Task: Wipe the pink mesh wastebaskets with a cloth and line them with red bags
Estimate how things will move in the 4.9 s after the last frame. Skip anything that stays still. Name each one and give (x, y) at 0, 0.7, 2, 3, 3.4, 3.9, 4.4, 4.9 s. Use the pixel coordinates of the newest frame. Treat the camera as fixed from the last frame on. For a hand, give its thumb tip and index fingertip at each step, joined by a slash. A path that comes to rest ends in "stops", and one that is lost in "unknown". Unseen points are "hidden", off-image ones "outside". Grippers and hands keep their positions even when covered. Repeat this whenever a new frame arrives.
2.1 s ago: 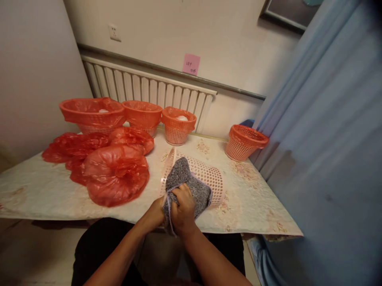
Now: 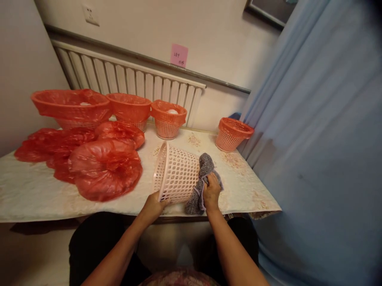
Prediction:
pink mesh wastebasket: (182, 175) (181, 170) (182, 172) (185, 165) (184, 167) (185, 166) (182, 168) (182, 168)
gray cloth with purple trim: (204, 183) (200, 181) (199, 182) (185, 169) (198, 171) (188, 170) (204, 172) (195, 167)
left hand: (170, 199)/(172, 192) (169, 194)/(167, 188) (172, 194)/(168, 187) (178, 189)/(179, 192) (181, 189)/(180, 183) (180, 190)/(181, 189) (180, 191)/(178, 188) (182, 194)/(183, 195)
right hand: (207, 184)/(203, 182) (197, 187)/(191, 182) (195, 188)/(190, 186) (182, 180)/(173, 170) (202, 164)/(197, 156) (185, 181)/(177, 170) (211, 162)/(208, 155) (193, 176)/(186, 166)

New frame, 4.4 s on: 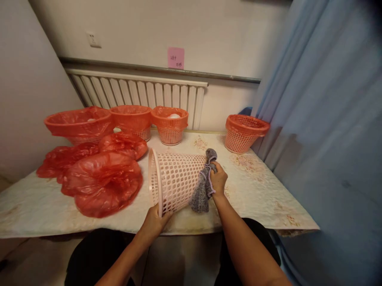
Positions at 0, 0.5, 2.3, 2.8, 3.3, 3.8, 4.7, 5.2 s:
gray cloth with purple trim: (205, 183) (188, 180) (200, 181) (189, 186) (196, 181) (197, 181) (177, 185) (206, 181)
left hand: (173, 210)/(174, 203) (176, 212)/(179, 212) unknown
right hand: (212, 171)/(209, 162) (186, 191)/(177, 180) (203, 176)/(198, 166) (193, 182)/(186, 173) (194, 180)/(189, 170) (203, 174)/(198, 164) (179, 199)/(166, 190) (213, 170)/(211, 161)

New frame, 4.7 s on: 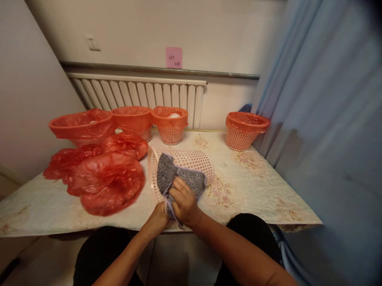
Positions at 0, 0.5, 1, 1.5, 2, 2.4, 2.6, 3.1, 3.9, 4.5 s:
pink mesh wastebasket: (180, 174) (179, 178) (183, 179) (186, 171) (187, 172) (184, 173) (185, 173) (184, 173) (189, 173) (186, 174)
gray cloth with purple trim: (178, 182) (206, 178) (192, 179) (180, 184) (185, 182) (204, 177) (192, 180) (207, 177) (176, 188) (197, 182)
left hand: (179, 208)/(178, 213) (176, 211)/(181, 206) (182, 213)/(189, 209) (174, 199)/(177, 203) (174, 200)/(180, 196) (177, 200)/(182, 194) (177, 201)/(182, 197) (177, 201)/(182, 195) (171, 203)/(168, 208) (175, 201)/(178, 194)
right hand: (179, 196)/(167, 187) (213, 166)/(211, 159) (189, 179)/(178, 167) (176, 199)/(163, 192) (187, 185)/(177, 177) (214, 167)/(212, 157) (191, 184)/(183, 173) (215, 167)/(213, 157) (173, 200)/(160, 195) (204, 174)/(198, 162)

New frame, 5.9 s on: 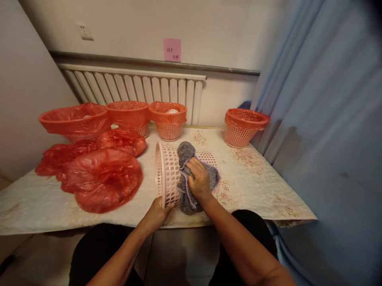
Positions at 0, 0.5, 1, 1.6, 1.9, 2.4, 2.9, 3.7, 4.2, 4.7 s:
gray cloth with purple trim: (195, 177) (174, 185) (189, 181) (176, 183) (195, 179) (201, 178) (175, 184) (206, 178) (175, 183) (181, 182)
left hand: (178, 202)/(181, 197) (168, 195)/(169, 198) (172, 197)/(175, 191) (174, 198)/(176, 196) (173, 198)/(175, 191) (177, 205)/(181, 198) (168, 205)/(174, 202) (173, 201)/(176, 194) (173, 202)/(175, 204) (169, 200)/(172, 195)
right hand: (193, 176)/(184, 163) (170, 198)/(159, 193) (197, 175)/(190, 162) (179, 190)/(168, 182) (203, 171)/(197, 159) (203, 169)/(197, 158) (174, 196)/(161, 188) (216, 165)/(213, 156) (177, 194)/(163, 185) (188, 181)/(177, 172)

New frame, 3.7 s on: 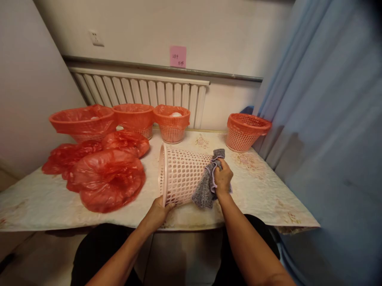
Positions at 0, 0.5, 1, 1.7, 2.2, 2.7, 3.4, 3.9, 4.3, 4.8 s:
gray cloth with purple trim: (209, 180) (180, 185) (185, 184) (181, 184) (210, 180) (187, 182) (182, 187) (208, 181) (186, 184) (208, 179)
left hand: (177, 203)/(179, 196) (176, 203)/(178, 205) (173, 201)/(176, 196) (176, 201)/(178, 196) (177, 203)/(180, 196) (181, 208)/(184, 207) (175, 204)/(177, 202) (175, 198)/(175, 191) stops
right hand: (219, 168)/(216, 159) (181, 195)/(169, 186) (192, 183)/(182, 174) (185, 190)/(173, 182) (220, 167)/(218, 158) (187, 189)/(175, 178) (180, 196)/(167, 191) (215, 170)/(211, 160) (187, 190)/(176, 179) (216, 169)/(213, 159)

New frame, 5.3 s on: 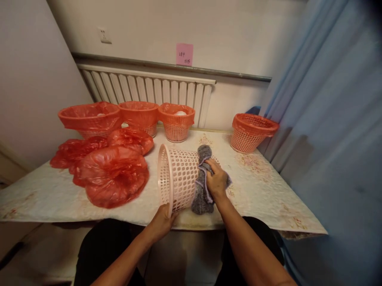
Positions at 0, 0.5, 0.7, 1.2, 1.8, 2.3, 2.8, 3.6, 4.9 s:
gray cloth with purple trim: (207, 180) (179, 187) (187, 185) (199, 182) (214, 180) (192, 182) (183, 187) (197, 183) (188, 186)
left hand: (183, 211)/(187, 209) (174, 200)/(178, 198) (176, 197)/(177, 190) (177, 199)/(179, 193) (178, 200)/(180, 192) (184, 209)/(188, 205) (176, 211)/(180, 207) (178, 201)/(180, 194) (182, 206)/(186, 204)
right hand: (209, 172)/(203, 161) (176, 198)/(165, 192) (191, 184)/(181, 175) (201, 182)/(195, 170) (224, 168)/(221, 158) (193, 184)/(181, 172) (182, 195)/(169, 187) (198, 184)/(190, 171) (186, 188)/(173, 175)

